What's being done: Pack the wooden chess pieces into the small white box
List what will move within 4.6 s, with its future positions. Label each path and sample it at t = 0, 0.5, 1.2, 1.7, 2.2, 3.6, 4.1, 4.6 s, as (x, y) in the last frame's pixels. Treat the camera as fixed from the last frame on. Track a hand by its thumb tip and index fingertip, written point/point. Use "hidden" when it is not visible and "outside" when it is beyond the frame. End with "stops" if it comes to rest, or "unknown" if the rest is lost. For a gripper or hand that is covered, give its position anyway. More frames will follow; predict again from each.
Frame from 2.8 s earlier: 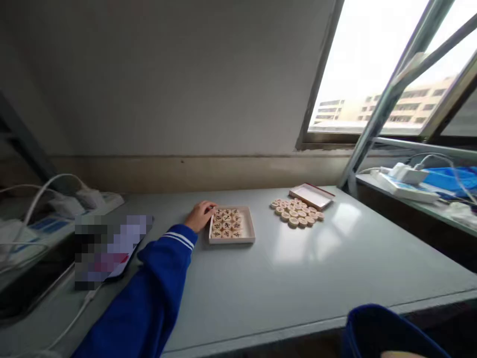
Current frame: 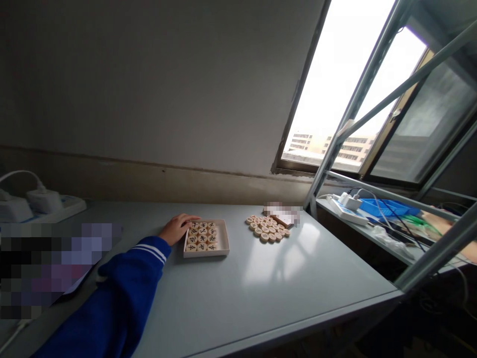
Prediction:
round wooden chess piece: (211, 232) (211, 232) (211, 232) (211, 232) (211, 232) (248, 223) hidden hidden
round wooden chess piece: (211, 239) (211, 239) (211, 239) (211, 239) (211, 239) (211, 239) (217, 243) (229, 232)

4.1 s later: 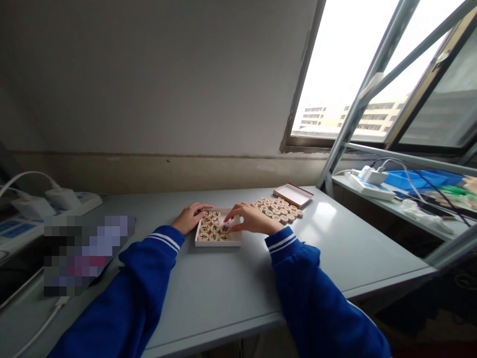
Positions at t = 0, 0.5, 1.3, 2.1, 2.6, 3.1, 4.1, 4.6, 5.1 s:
round wooden chess piece: (225, 228) (236, 216) hidden hidden hidden hidden hidden hidden hidden
round wooden chess piece: (224, 237) (224, 237) (224, 237) (263, 223) (269, 223) stops
round wooden chess piece: (215, 215) (215, 215) (215, 215) (215, 215) (215, 215) (215, 215) (245, 208) hidden hidden
round wooden chess piece: (215, 221) (215, 221) (215, 221) (215, 221) (215, 221) (215, 221) (215, 221) (215, 231) (247, 213)
left hand: (205, 211)/(212, 208) (206, 211)/(212, 208) (205, 211)/(212, 207) (205, 211)/(212, 208) (206, 211)/(212, 208) (208, 212)/(210, 214) (210, 214)/(210, 216) stops
right hand: (230, 228)/(226, 221) (237, 224)/(235, 215) (234, 229)/(232, 223) (262, 227)/(261, 218) (270, 225)/(269, 221) (228, 224)/(220, 217) (241, 211)/(239, 204) (220, 238)/(215, 228) (247, 215)/(247, 208)

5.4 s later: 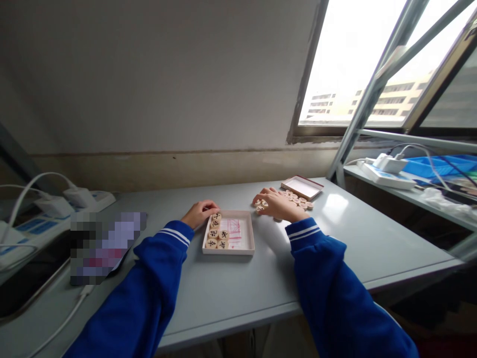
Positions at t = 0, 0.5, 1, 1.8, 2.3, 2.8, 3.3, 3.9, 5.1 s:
round wooden chess piece: (224, 235) (224, 235) (223, 234) (265, 216) (267, 215) hidden hidden hidden hidden
round wooden chess piece: (221, 244) (221, 244) (221, 244) (221, 244) (221, 244) (232, 233) (272, 222) hidden (273, 220)
round wooden chess piece: (216, 217) (216, 217) (216, 217) (216, 217) (216, 217) (216, 217) (216, 217) (216, 217) (249, 205)
left hand: (219, 209)/(218, 213) (219, 209)/(218, 212) (219, 209)/(218, 212) (219, 209)/(219, 212) (219, 209)/(219, 212) (219, 210)/(218, 213) (219, 209)/(218, 212) (215, 213)/(213, 215) (209, 215)/(209, 216)
right hand: (259, 210)/(254, 204) (257, 208)/(253, 202) (228, 241)/(220, 232) (264, 217)/(261, 213) (230, 245)/(221, 238) (235, 241)/(229, 229) (273, 223)/(268, 215) (227, 220)/(219, 215) (250, 207)/(246, 203)

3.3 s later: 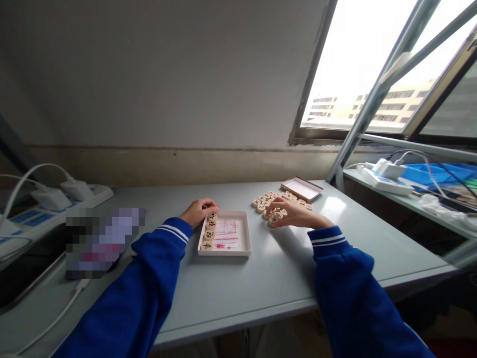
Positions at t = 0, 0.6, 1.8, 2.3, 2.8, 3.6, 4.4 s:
round wooden chess piece: (212, 218) (212, 218) (249, 205) stops
round wooden chess piece: (211, 226) (211, 226) (211, 226) (212, 223) (252, 212) (253, 213) hidden
round wooden chess piece: (209, 235) (209, 235) (209, 235) (209, 235) (209, 235) (209, 235) (257, 219)
left hand: (219, 208)/(218, 211) (215, 212)/(213, 214) (209, 214)/(209, 215) stops
right hand: (273, 224)/(267, 216) (226, 219)/(218, 214) (249, 207)/(246, 203) (212, 233)/(211, 223) (255, 216)/(251, 211) (252, 212)/(251, 212) (260, 223)/(257, 214)

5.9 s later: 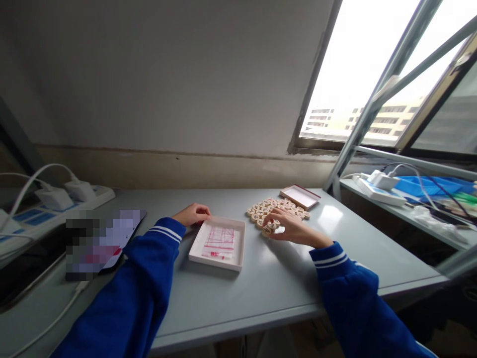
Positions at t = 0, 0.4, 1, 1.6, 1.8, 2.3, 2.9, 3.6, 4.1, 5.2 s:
small white box: (218, 244) (218, 244) (229, 239) stops
folded red-and-white chessboard sheet: (220, 243) (219, 242) (250, 240) (292, 245) (292, 245) (290, 249) (226, 210) (229, 213) stops
left hand: (213, 218)/(209, 220) (212, 219)/(208, 221) (213, 219)/(209, 221) (211, 207)/(209, 214) (209, 204)/(207, 212) (210, 202)/(208, 209) (232, 201)/(233, 203) (231, 222)/(234, 209) (229, 228)/(235, 211) (231, 212)/(232, 206)
right hand: (269, 234)/(264, 227) (219, 249)/(214, 232) (250, 235)/(251, 229) (312, 234)/(301, 233) (301, 237)/(296, 228) (288, 243)/(286, 239) (224, 208)/(226, 209) (232, 208)/(235, 213) (234, 203)/(239, 213) (235, 202)/(233, 205)

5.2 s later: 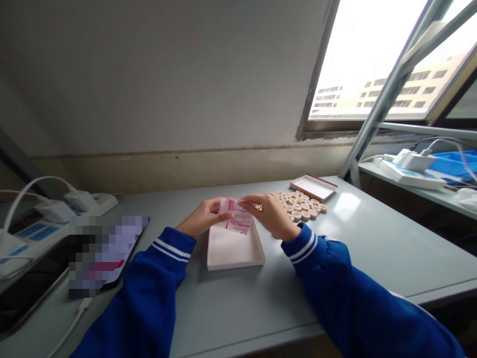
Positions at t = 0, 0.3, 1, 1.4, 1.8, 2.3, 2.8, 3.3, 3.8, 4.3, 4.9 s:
folded red-and-white chessboard sheet: (236, 216) (236, 215) (237, 219) (230, 237) (229, 240) (229, 243) (231, 244) stops
round wooden chess piece: hidden hidden hidden hidden (259, 208) (259, 208) (260, 209) (261, 209) (227, 219) (224, 221) (220, 221)
left hand: (236, 215)/(238, 206) (237, 215)/(235, 213) (232, 219)/(229, 218) (225, 225)/(231, 227) (220, 226)/(229, 231) (220, 220)/(222, 227) (231, 235)/(222, 218) (223, 217)/(221, 219) (222, 216)/(219, 220) (230, 226)/(224, 218) (225, 226)/(225, 219)
right hand: (240, 202)/(239, 205) (241, 202)/(240, 205) (241, 208)/(236, 209) (239, 242)/(234, 241) (239, 253)/(231, 252) (239, 258)/(228, 252) (245, 219)/(240, 219) (258, 211)/(262, 208) (229, 220)/(228, 214) (267, 218)/(264, 214) (262, 220)/(261, 213)

